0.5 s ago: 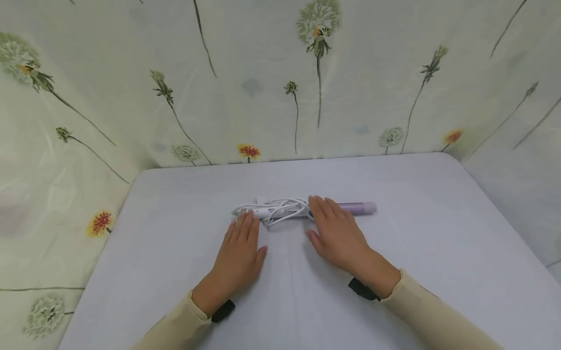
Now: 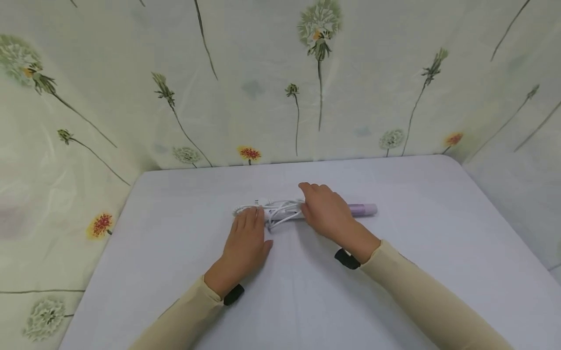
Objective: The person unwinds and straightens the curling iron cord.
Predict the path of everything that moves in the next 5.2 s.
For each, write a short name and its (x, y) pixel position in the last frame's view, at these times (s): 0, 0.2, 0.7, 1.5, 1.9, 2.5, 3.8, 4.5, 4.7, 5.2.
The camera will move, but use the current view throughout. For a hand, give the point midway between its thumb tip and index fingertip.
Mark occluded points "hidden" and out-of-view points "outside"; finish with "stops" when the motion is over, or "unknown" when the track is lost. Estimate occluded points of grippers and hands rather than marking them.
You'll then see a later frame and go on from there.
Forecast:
purple and white curling iron: (303, 212) (303, 212) (305, 210) (314, 210) (314, 206) (330, 262) (312, 235) (316, 261) (314, 254) (301, 233)
white power cord: (283, 212) (283, 212) (289, 211) (305, 209) (304, 205) (313, 238) (294, 218) (323, 241) (354, 255) (336, 237)
left hand: (277, 224) (278, 221) (273, 221) (280, 224) (279, 234) (282, 264) (265, 252) (268, 265) (266, 262) (258, 254)
right hand: (312, 196) (312, 197) (321, 203) (365, 232) (366, 233) (401, 188) (395, 235) (359, 217) (396, 229) (390, 248)

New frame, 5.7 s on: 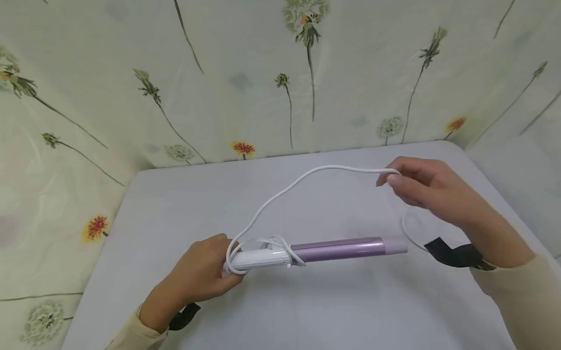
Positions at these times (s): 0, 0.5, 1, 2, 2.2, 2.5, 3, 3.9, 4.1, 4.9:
purple and white curling iron: (300, 253) (279, 213) (281, 220) (301, 240) (302, 242) (302, 248) (301, 253) (297, 246) (296, 245) (287, 232)
white power cord: (316, 169) (355, 287) (343, 274) (278, 297) (282, 303) (299, 229) (328, 220) (335, 269) (336, 268) (350, 255)
left hand: (253, 261) (246, 242) (246, 248) (258, 258) (257, 260) (257, 262) (255, 266) (251, 262) (249, 261) (246, 257)
right hand: (392, 183) (407, 259) (358, 222) (270, 230) (275, 223) (289, 210) (328, 207) (353, 258) (360, 256) (365, 227)

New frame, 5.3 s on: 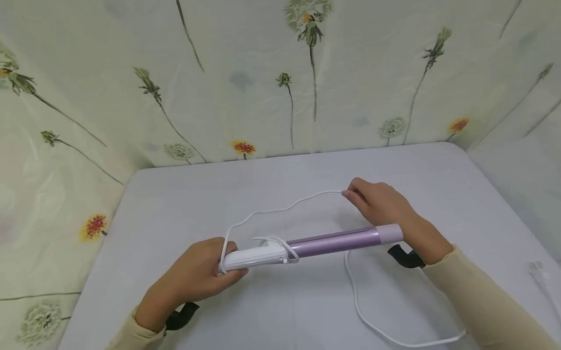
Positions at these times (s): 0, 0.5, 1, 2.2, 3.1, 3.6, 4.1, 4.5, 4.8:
purple and white curling iron: (297, 249) (294, 248) (287, 231) (260, 194) (273, 195) (291, 227) (285, 228) (271, 213) (261, 200)
white power cord: (337, 192) (368, 165) (387, 201) (337, 234) (267, 264) (293, 196) (361, 156) (383, 186) (396, 187)
left hand: (251, 264) (253, 264) (248, 254) (236, 235) (244, 237) (257, 253) (251, 253) (245, 246) (238, 239)
right hand: (357, 198) (388, 174) (420, 198) (383, 229) (283, 253) (308, 206) (368, 145) (398, 177) (412, 182)

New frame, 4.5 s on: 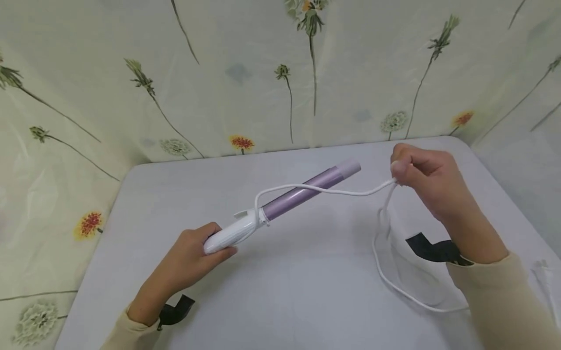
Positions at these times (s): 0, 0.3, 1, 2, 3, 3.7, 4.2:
purple and white curling iron: (270, 211) (259, 197) (248, 190) (260, 200) (272, 222) (264, 218) (262, 217)
white power cord: (386, 184) (399, 185) (398, 170) (361, 180) (350, 170) (358, 174) (389, 191)
left hand: (243, 245) (236, 238) (231, 237) (241, 233) (245, 228) stops
right hand: (401, 175) (416, 180) (417, 167) (378, 178) (365, 168) (363, 176) (396, 195)

